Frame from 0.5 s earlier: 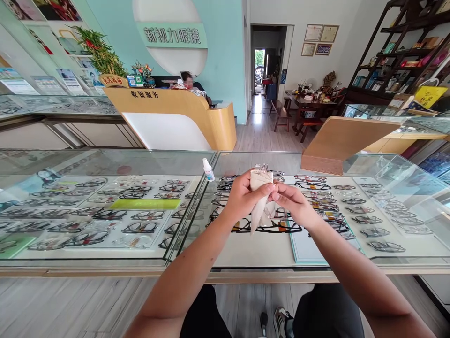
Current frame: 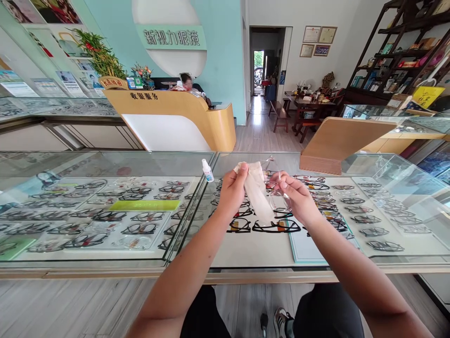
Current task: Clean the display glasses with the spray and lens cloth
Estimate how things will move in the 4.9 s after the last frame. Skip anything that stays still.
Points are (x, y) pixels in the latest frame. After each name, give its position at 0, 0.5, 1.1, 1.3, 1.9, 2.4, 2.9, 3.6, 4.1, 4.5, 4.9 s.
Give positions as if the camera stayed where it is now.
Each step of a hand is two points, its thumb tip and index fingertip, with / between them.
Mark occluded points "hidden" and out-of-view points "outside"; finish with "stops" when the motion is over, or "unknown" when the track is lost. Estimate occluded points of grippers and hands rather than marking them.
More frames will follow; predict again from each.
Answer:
clear pink-framed glasses: (275, 185) (281, 181) (279, 161) (293, 139) (271, 104) (276, 99) (271, 100) (272, 106) (270, 109) (273, 105) (273, 103)
beige lens cloth: (256, 189) (245, 183) (251, 152) (238, 128) (198, 109) (219, 116) (221, 120) (223, 120) (225, 123) (227, 124) (229, 127)
left hand: (246, 164)/(249, 179) (241, 160)/(248, 165) (282, 181)/(266, 131) (285, 157)/(260, 94) (264, 125)/(210, 72) (265, 125)/(229, 89) (264, 120)/(230, 92) (264, 126)/(232, 98) (269, 127)/(231, 93) (268, 124)/(236, 80) (262, 123)/(230, 85)
right hand: (280, 182)/(277, 193) (287, 176)/(284, 185) (296, 162)/(294, 178) (328, 125)/(304, 151) (292, 141)/(327, 74) (299, 124)/(325, 77) (294, 122)/(311, 88) (295, 126)/(311, 95) (294, 127)/(299, 101) (295, 126)/(310, 92) (292, 125)/(319, 82)

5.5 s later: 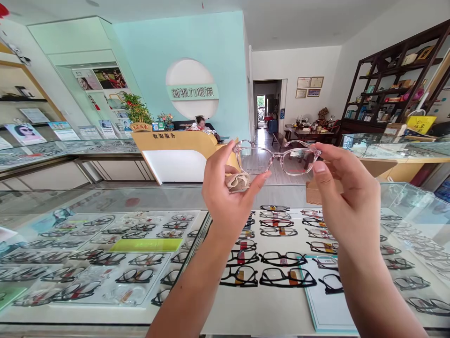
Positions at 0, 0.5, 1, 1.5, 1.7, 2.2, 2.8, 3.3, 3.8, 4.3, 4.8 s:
clear pink-framed glasses: (277, 159) (280, 162) (283, 165) (283, 167) (281, 167) (276, 172) (274, 167) (280, 165) (282, 165) (280, 166) (282, 159)
beige lens cloth: (238, 181) (238, 183) (239, 184) (234, 187) (229, 187) (237, 197) (231, 189) (239, 180) (240, 180) (242, 189) (258, 198)
left hand: (270, 174)/(234, 143) (273, 177)/(240, 143) (275, 179)/(240, 144) (275, 185)/(240, 150) (276, 186)/(239, 154) (283, 187)/(234, 163) (273, 180)/(233, 157) (266, 175)/(245, 149) (270, 179)/(248, 149) (282, 183)/(241, 152) (263, 164)/(255, 154)
right hand: (315, 168)/(315, 147) (328, 159)/(319, 150) (334, 157)/(321, 151) (334, 158)/(324, 154) (330, 158)/(320, 155) (312, 160)/(301, 161) (315, 160)/(302, 163) (330, 158)/(318, 163) (331, 159)/(320, 156) (320, 155)/(309, 151) (325, 163)/(313, 155)

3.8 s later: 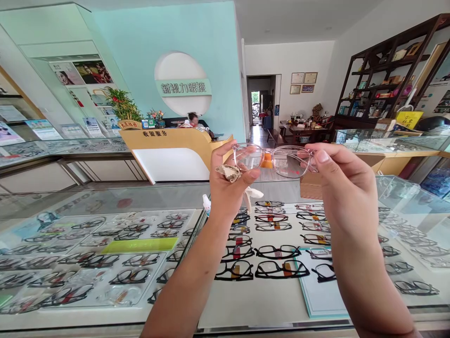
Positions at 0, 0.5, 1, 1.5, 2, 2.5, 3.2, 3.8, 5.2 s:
clear pink-framed glasses: (271, 160) (268, 161) (268, 156) (265, 164) (287, 177) (275, 234) (269, 241) stops
beige lens cloth: (231, 176) (231, 185) (248, 194) (260, 219) (250, 210) (228, 220) (233, 221) (234, 223) (249, 214)
thin gray-framed glasses: (273, 225) (273, 225) (273, 225) (273, 225) (273, 225) (273, 225) (273, 225) (270, 229) (265, 211)
left hand: (260, 174)/(238, 144) (271, 178)/(229, 147) (252, 159)/(246, 150) (263, 158)/(274, 170) (249, 155)/(259, 173) (219, 179)/(226, 193) (227, 182)/(233, 196) (233, 186)/(234, 197) (264, 212)/(262, 214)
right hand: (317, 152)/(307, 150) (308, 149)/(298, 146) (312, 157)/(301, 150) (273, 176)/(273, 171) (290, 178)/(292, 178) (280, 223)/(283, 226) (282, 238)/(278, 238) (280, 227)/(281, 235) (276, 217)/(265, 212)

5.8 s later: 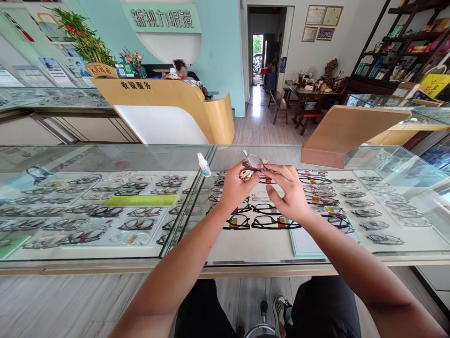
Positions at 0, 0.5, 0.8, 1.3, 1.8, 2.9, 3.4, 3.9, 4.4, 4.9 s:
beige lens cloth: (245, 174) (243, 174) (247, 178) (249, 178) (250, 178) (234, 167) (255, 185) (239, 169) (225, 185) (222, 184)
small white spray bottle: (204, 165) (204, 165) (204, 165) (204, 165) (204, 165) (204, 165) (204, 165) (204, 165) (204, 165) (195, 162)
thin gray-framed glasses: (258, 166) (258, 167) (261, 170) (270, 172) (273, 175) (272, 176) (285, 167) (298, 155) (298, 157) (303, 158)
left hand: (258, 174)/(259, 170) (254, 172)/(255, 169) (256, 173)/(256, 173) (261, 179)/(268, 174) (270, 177)/(267, 176) (243, 159)/(244, 160) (265, 183)/(272, 175) (252, 163)/(240, 148) (215, 153)/(205, 157) (212, 156)/(210, 159)
right hand: (270, 186)/(258, 171) (267, 189)/(258, 181) (266, 178)/(261, 188) (272, 174)/(272, 177) (274, 174)/(272, 176) (275, 174)/(275, 178) (285, 165)/(285, 170) (300, 154)/(297, 158) (303, 154)/(300, 157) (306, 155)/(303, 159)

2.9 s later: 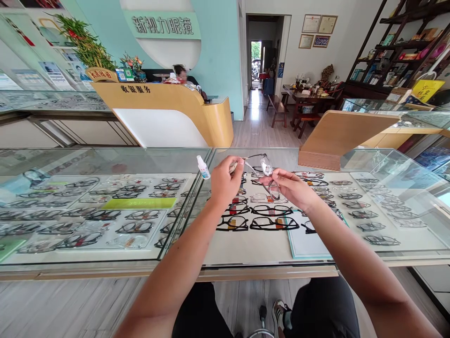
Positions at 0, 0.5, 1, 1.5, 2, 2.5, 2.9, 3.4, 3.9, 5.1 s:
beige lens cloth: (233, 169) (253, 187) (237, 171) (224, 187) (221, 186) (221, 182) (244, 193) (246, 201) (240, 177) (206, 182)
small white spray bottle: (203, 168) (203, 168) (203, 168) (203, 168) (197, 164) (214, 154) (236, 167) (241, 171) (251, 172) (195, 151)
thin gray-framed glasses: (269, 177) (278, 169) (293, 157) (296, 156) (298, 157) (298, 161) (294, 164) (282, 171) (268, 181) (279, 171)
left hand: (242, 161)/(243, 162) (263, 185)/(269, 177) (250, 165)/(239, 151) (214, 156)/(205, 160) (212, 159)/(209, 161) (221, 148)/(221, 159) (240, 155)/(243, 164) (249, 169)/(246, 170) (257, 170)/(248, 185) (205, 148)/(199, 150)
right hand: (273, 176)/(273, 180) (282, 167)/(282, 172) (297, 156)/(294, 160) (299, 156)/(297, 160) (302, 158)/(300, 161) (303, 160)/(298, 164) (299, 161)/(296, 164) (285, 170)/(286, 173) (271, 183)/(273, 186) (282, 169)/(284, 175)

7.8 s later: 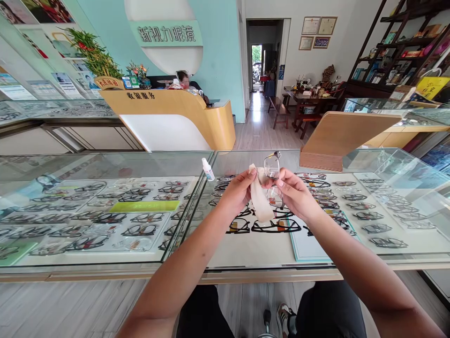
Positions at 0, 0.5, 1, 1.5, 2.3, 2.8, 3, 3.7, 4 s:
beige lens cloth: (260, 196) (264, 185) (265, 180) (268, 180) (263, 183) (266, 187) (263, 198) (264, 205) (265, 204)
thin gray-framed glasses: (273, 180) (283, 173) (290, 169) (293, 169) (283, 174) (284, 178) (276, 183) (275, 185) (279, 183)
left hand: (259, 170)/(258, 179) (264, 175)/(266, 172) (260, 175)/(251, 164) (260, 174)/(256, 175) (258, 172)/(252, 176) (265, 180)/(257, 184) (269, 185)/(262, 188) (273, 187)/(266, 191) (271, 190)/(265, 193)
right hand: (277, 182)/(279, 186) (287, 170)/(290, 177) (295, 166)/(296, 173) (298, 167)/(299, 172) (285, 175)/(289, 179) (285, 184)/(290, 185) (284, 198)/(288, 197) (281, 197)/(285, 197) (283, 189)/(287, 190)

